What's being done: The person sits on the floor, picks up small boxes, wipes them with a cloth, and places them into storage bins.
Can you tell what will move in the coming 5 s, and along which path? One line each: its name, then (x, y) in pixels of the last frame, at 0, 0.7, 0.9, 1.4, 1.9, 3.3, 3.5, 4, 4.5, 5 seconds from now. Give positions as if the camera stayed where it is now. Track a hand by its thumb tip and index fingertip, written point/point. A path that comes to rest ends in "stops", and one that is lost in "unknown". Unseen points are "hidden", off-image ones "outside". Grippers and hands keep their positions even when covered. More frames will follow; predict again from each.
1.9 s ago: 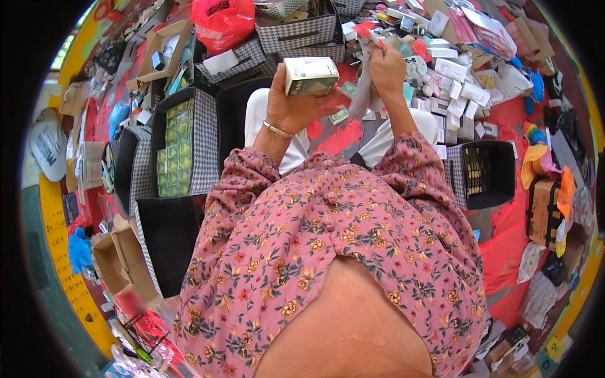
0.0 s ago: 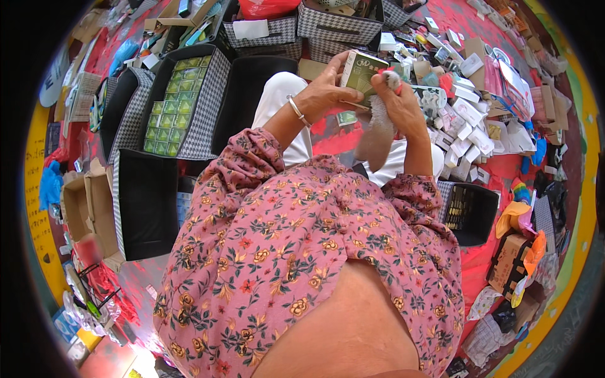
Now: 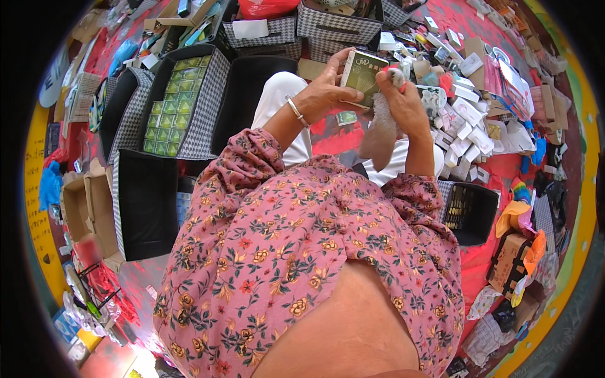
green and white light bulb box: (363, 78) (366, 96) (371, 94) (267, 64) (167, 93) (182, 91) (171, 87) (174, 80) (180, 100) (180, 103)
grey cloth with red patch: (382, 121) (373, 63) (404, 90) (407, 104) (402, 141) (396, 151) (394, 152) (393, 153) (392, 153) (400, 145)
left hand: (363, 93)/(354, 55) (365, 115)/(367, 63) (362, 116)/(366, 65) (270, 69)/(251, 58) (163, 94)/(164, 97) (189, 104)/(167, 90) (184, 95)/(154, 90) (192, 87)/(172, 74) (187, 102)/(179, 93) (132, 127)/(131, 124)
right hand: (377, 76)/(373, 82) (363, 51)/(370, 38) (403, 40)/(408, 43) (419, 61)/(419, 63) (414, 95)/(415, 100) (412, 107)/(413, 108) (412, 106)/(414, 107) (408, 107)/(412, 106) (410, 105)/(410, 109) (419, 104)/(421, 106)

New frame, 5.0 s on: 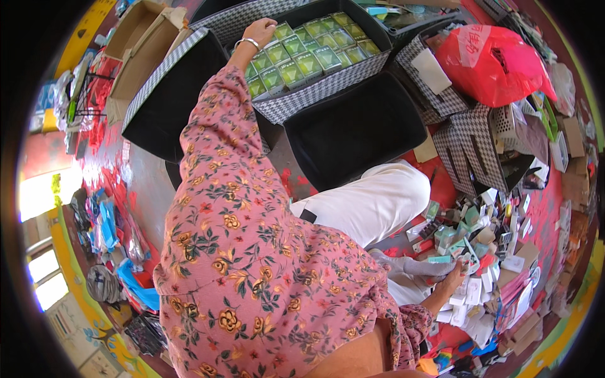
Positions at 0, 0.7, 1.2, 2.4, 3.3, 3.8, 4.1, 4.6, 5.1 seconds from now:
green and white light bulb box: (327, 60) (343, 59) (332, 53) (337, 42) (339, 45) (327, 55) (326, 57) (335, 41) (337, 46)
left hand: (274, 27)/(275, 23) (342, 69)/(335, 42) (334, 69)/(333, 38) (330, 62)/(342, 43) (337, 60)/(333, 31) (329, 57)/(326, 38) (324, 42)/(320, 32) (340, 37)/(327, 33) (341, 49)/(333, 45)
right hand: (461, 259)/(459, 259) (457, 260)/(457, 261) (454, 259)/(454, 259) (453, 255)/(454, 254) stops

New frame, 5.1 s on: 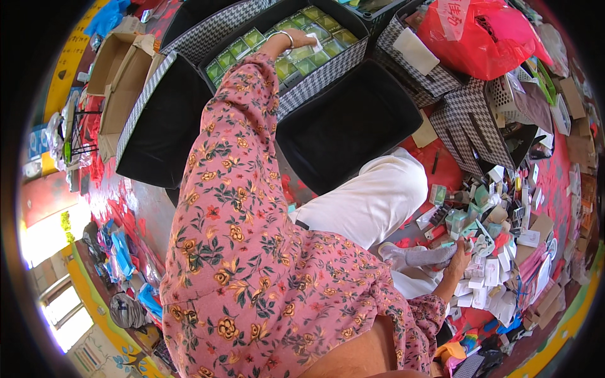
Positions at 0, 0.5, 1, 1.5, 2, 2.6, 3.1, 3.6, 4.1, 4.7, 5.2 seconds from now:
green and white light bulb box: (310, 44) (294, 48) (305, 58) hidden hidden hidden hidden hidden hidden hidden hidden
grey cloth with red patch: (422, 256) (419, 257) (420, 257) (422, 258) (427, 257) (467, 251) (435, 236) (404, 222) (375, 210) (454, 212) (470, 230)
green and white light bulb box: hidden hidden hidden hidden hidden (431, 219) (423, 213) (417, 209) (412, 206) (478, 195) (508, 212)
left hand: (315, 46)/(307, 43) (314, 61)/(310, 54) (284, 29)/(287, 26) (313, 67)/(316, 56) (299, 26)/(300, 21) (475, 178)/(479, 173) (457, 230)/(483, 216) (451, 222)/(473, 208) (490, 187)/(497, 169) (468, 178)/(492, 157) (476, 208)/(499, 182)
right hand: (462, 238)/(461, 237) (459, 239)/(460, 238) (461, 240)/(461, 239) (462, 242)/(462, 241) (466, 240)/(470, 236) (489, 257)/(488, 256) (390, 202)/(401, 199) (397, 211)/(409, 211) (398, 197)/(401, 212) (458, 198)/(465, 194) (488, 209)/(493, 206)

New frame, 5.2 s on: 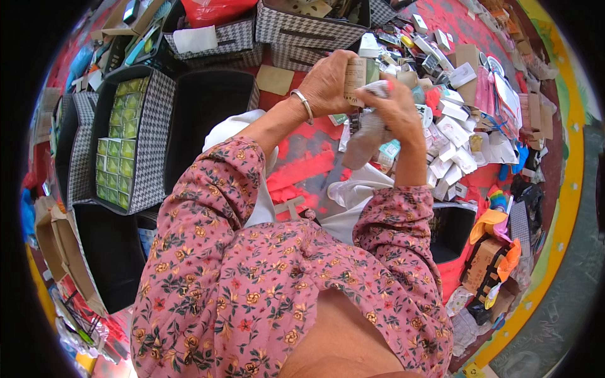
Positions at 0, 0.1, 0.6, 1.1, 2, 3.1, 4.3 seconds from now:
grey cloth with red patch: (368, 128) (392, 127) (399, 84) (370, 66) (401, 77) (373, 71) (350, 74)
green and white light bulb box: (360, 80) (367, 77) (393, 104) (356, 67) (402, 69) (377, 104) (367, 81)
left hand: (358, 101)/(356, 55) (363, 108)/(353, 59) (369, 128)/(376, 78) (361, 96)/(345, 49) (357, 86)/(356, 42) (360, 74)/(373, 84) (335, 50)/(362, 59)
right hand: (364, 92)/(374, 82) (421, 72)/(414, 72) (394, 77)/(392, 69) (371, 81)/(369, 75) (377, 89)/(390, 67) (375, 79)/(378, 71) (353, 80)/(364, 66)

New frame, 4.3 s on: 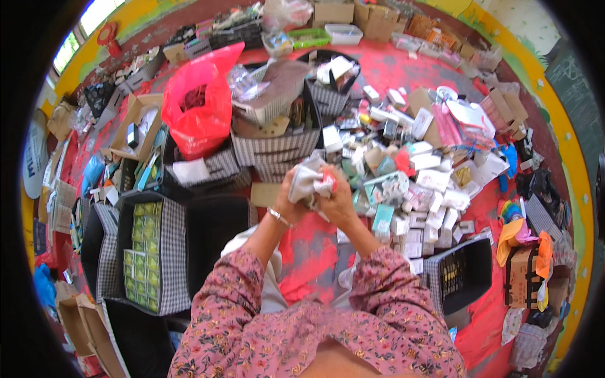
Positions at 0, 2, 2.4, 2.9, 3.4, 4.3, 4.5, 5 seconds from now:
grey cloth with red patch: (310, 182) (329, 179) (332, 164) (346, 170) (370, 177) (322, 199) (335, 192) (339, 201)
green and white light bulb box: (313, 189) (304, 177) (313, 174) (323, 179) (328, 168) (273, 175) (183, 188) (132, 229)
left hand: (294, 166)/(318, 165) (292, 166)/(329, 172) (296, 166)/(332, 178) (306, 172)/(321, 172) (315, 163)/(320, 160) (278, 187)/(258, 164) (193, 199)/(172, 181) (142, 232)/(123, 230)
right hand: (314, 186)/(318, 172) (345, 175)/(341, 168) (331, 173)/(332, 161) (350, 155)/(349, 165) (364, 162)/(364, 154) (322, 180)/(322, 172) (344, 169)/(341, 168) (344, 181)/(346, 179)

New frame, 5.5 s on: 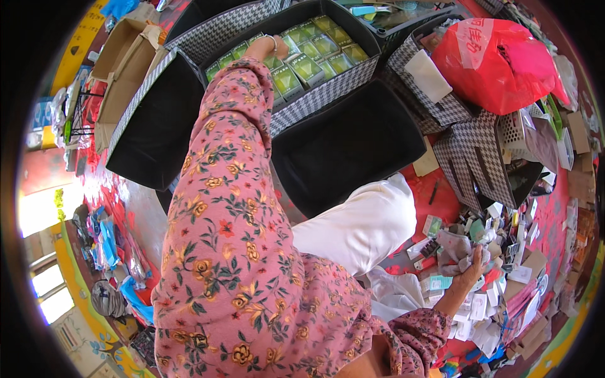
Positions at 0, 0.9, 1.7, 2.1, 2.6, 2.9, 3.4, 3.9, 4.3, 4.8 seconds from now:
grey cloth with red patch: (458, 251) (489, 280) (415, 247) (433, 256) (465, 273) (493, 287) (484, 247) (495, 271) (489, 267) (503, 271)
green and white light bulb box: (432, 226) (432, 226) (432, 226) (449, 218) (478, 250) (478, 236) (477, 239) (475, 242) (481, 247) (481, 247)
left hand: (283, 55)/(280, 49) (414, 93)/(428, 69) (456, 271)/(470, 261) (479, 231)/(487, 217) (494, 231)/(488, 249) (488, 218)/(489, 230) (482, 193)/(487, 204) (483, 222)/(487, 241) (490, 229)/(494, 242) (465, 260)/(493, 235)
right hand: (480, 248)/(480, 247) (502, 285)/(499, 286) (421, 224)/(429, 228) (450, 225)/(452, 224) (478, 265)/(495, 250) (494, 280)/(507, 272) (486, 218)/(493, 221) (500, 259)/(500, 261) stops

